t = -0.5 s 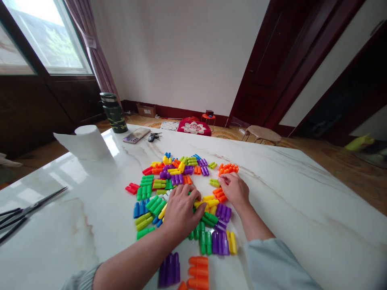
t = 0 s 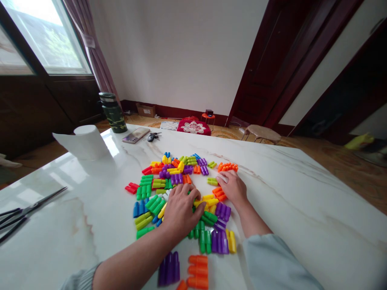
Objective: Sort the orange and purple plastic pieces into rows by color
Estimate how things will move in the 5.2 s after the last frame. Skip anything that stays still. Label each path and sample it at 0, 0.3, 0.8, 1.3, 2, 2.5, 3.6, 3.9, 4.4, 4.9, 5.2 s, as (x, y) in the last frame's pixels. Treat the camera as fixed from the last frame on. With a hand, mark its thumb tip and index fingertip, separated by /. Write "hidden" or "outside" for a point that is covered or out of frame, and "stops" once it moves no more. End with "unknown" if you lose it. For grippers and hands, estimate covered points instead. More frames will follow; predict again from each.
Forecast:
orange plastic piece: (187, 179) (187, 179) (187, 179) (187, 179) (190, 182) (200, 187) (248, 161) (250, 175) (247, 173) (242, 172) (242, 172)
left hand: (203, 202)/(200, 201) (203, 202)/(199, 201) (203, 202)/(199, 201) (186, 174)/(192, 166) (193, 172)/(193, 169) (192, 190)/(197, 192) (193, 181)/(194, 179) (193, 180)/(194, 179) (193, 180)/(194, 179) (190, 175)/(191, 172) (158, 170)/(161, 161)
right hand: (219, 177)/(220, 173) (218, 176)/(219, 173) (213, 179)/(212, 178) (213, 178)/(212, 178) (214, 177)/(212, 175) (200, 186)/(204, 187) (239, 165)/(245, 156) (244, 177)/(250, 169) (242, 175)/(247, 167) (245, 177)/(246, 167) (245, 178)/(248, 167)

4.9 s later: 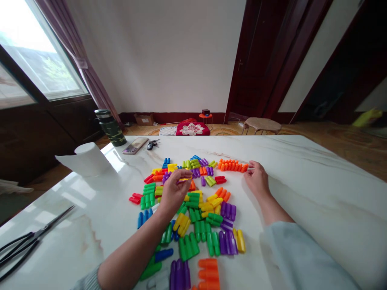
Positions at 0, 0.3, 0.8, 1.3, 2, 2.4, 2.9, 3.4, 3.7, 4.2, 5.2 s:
orange plastic piece: (157, 177) (155, 175) (158, 175) (187, 166) (214, 176) (224, 168) (230, 184) (232, 183) (234, 169) (228, 172) (224, 168)
orange plastic piece: hidden hidden (156, 177) (185, 169) (204, 179) (194, 178) (196, 181) (199, 184) (201, 183) (200, 180) (202, 182)
left hand: (189, 178)/(190, 175) (159, 177)/(161, 167) (162, 175)/(162, 171) (185, 164)/(183, 159) (212, 184)/(211, 172) (201, 179)/(200, 173) (201, 182)/(203, 178) (202, 184)/(207, 180) (203, 186)/(208, 179) (205, 183)/(202, 178) (208, 185)/(204, 180)
right hand: (248, 172)/(248, 161) (248, 172)/(250, 161) (247, 172)/(249, 162) (254, 168)/(257, 158) (213, 178)/(209, 171) (226, 173)/(222, 164) (232, 180)/(233, 175) (232, 186)/(231, 180) (233, 172)/(232, 170) (229, 173)/(225, 169) (225, 179)/(222, 174)

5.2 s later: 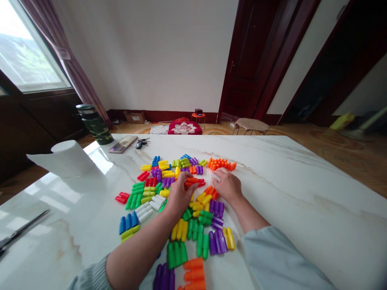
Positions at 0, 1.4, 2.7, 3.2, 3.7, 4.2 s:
orange plastic piece: (191, 181) (225, 170) (224, 167) (224, 167) (224, 167) hidden
orange three-prong plastic piece: (212, 193) (212, 193) (212, 193) (210, 181) (201, 178) (225, 163)
right hand: (215, 178)/(212, 173) (228, 172)/(226, 167) (214, 186)/(205, 179) (207, 187)/(207, 179) (199, 181)/(202, 179) (228, 165)/(229, 164)

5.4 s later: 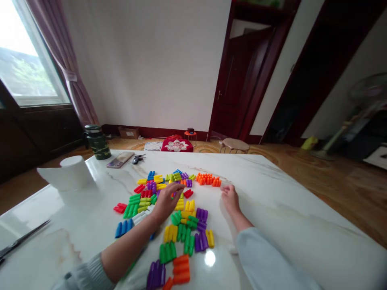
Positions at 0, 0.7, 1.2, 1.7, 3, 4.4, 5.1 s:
left hand: (182, 190)/(185, 189) outside/(179, 246) (178, 276)/(178, 246) (177, 273)/(176, 242) (175, 284)/(176, 253) (177, 182)/(178, 173) (177, 207)/(177, 199)
right hand: (222, 194)/(221, 186) (212, 245)/(215, 220) (214, 245)/(217, 223) (213, 245)/(217, 223) (215, 248)/(215, 227) stops

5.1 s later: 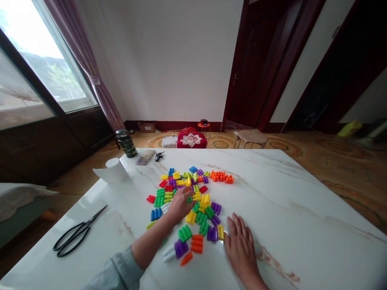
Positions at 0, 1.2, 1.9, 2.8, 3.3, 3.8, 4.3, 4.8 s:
orange three-prong plastic piece: (197, 243) (190, 233) (223, 188) (221, 180) stops
purple plastic piece: (212, 234) (212, 234) (212, 234) (212, 234) (212, 234) (212, 234) (212, 234) (189, 238)
left hand: (195, 201)/(195, 194) (184, 224)/(190, 212) (185, 225)/(190, 211) (184, 224)/(190, 211) (183, 225)/(190, 211) (186, 226)/(190, 211) (184, 226)/(190, 211) (183, 225)/(185, 208)
right hand: (228, 234)/(228, 218) (200, 231)/(194, 229) (226, 190)/(223, 187) (225, 183)/(224, 180) (220, 189)/(215, 184) (219, 189)/(216, 184) (223, 199)/(223, 196) (191, 224)/(194, 208)

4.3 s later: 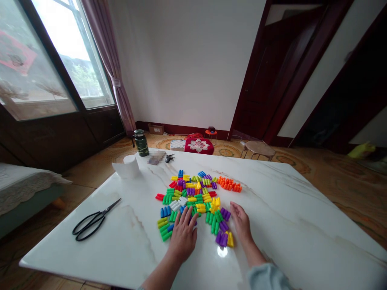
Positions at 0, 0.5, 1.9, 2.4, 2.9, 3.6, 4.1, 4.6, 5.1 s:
purple plastic piece: (221, 238) (198, 239) hidden hidden (202, 235) stops
right hand: (232, 206)/(230, 203) (200, 225)/(204, 211) (181, 180)/(179, 180) (185, 181)/(183, 179) (188, 184)/(188, 180) (220, 218)/(214, 209) (210, 209)/(212, 202) (208, 210)/(209, 204) (208, 213)/(210, 206)

